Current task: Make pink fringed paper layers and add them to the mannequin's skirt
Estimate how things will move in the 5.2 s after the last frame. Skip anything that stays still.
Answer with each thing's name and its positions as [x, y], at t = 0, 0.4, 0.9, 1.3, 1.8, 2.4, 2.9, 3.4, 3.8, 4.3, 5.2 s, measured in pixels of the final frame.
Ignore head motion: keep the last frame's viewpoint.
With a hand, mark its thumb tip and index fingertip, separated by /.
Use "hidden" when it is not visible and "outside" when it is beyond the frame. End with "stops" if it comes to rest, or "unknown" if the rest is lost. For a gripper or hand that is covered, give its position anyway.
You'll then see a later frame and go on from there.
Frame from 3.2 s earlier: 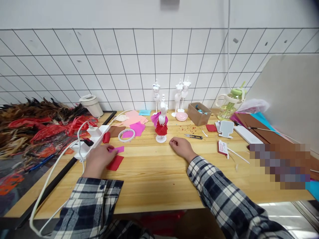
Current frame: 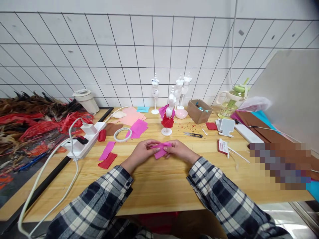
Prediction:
pink paper sheet, folded for fringing: [162, 149] [157, 143] [160, 150] [160, 148] [160, 148] [160, 148] [160, 149] [161, 149] [162, 149] [164, 150] [163, 152]
left hand: [160, 149]/[159, 141] [151, 143]/[152, 143] [157, 151]/[157, 151] [158, 151]/[157, 152] [157, 150]/[157, 151] [154, 148]/[153, 149] [157, 149]/[155, 150] [157, 149]/[154, 150] [162, 154]/[161, 153] [160, 150]/[159, 152] [159, 150]/[156, 151]
right hand: [164, 148]/[162, 151] [175, 133]/[174, 129] [163, 156]/[163, 153] [165, 153]/[164, 151] [164, 151]/[163, 153] [167, 151]/[164, 148] [167, 150]/[164, 149] [168, 151]/[168, 152] stops

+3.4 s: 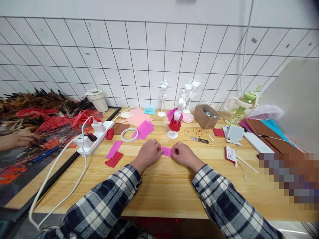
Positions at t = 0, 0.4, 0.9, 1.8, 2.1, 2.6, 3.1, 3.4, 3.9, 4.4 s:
pink paper sheet, folded for fringing: [166, 151] [168, 152] [170, 153] [168, 154] [171, 154] [171, 154] [168, 138] [165, 142] [164, 141] [161, 141]
left hand: [163, 151]/[159, 152] [168, 157]/[167, 155] [166, 153]/[165, 155] [165, 152]/[161, 154] [167, 154]/[166, 153] [168, 155]/[167, 155] [171, 145]/[170, 148] [171, 144]/[169, 144] [171, 147]/[169, 145] [166, 145]/[163, 143]
right hand: [173, 154]/[173, 155] [174, 154]/[174, 155] [172, 155]/[171, 154] [173, 154]/[172, 154] [173, 154]/[172, 154] [177, 154]/[177, 155] [175, 143]/[176, 145] [173, 145]/[173, 147] [169, 149]/[174, 145] [204, 141]/[197, 135]

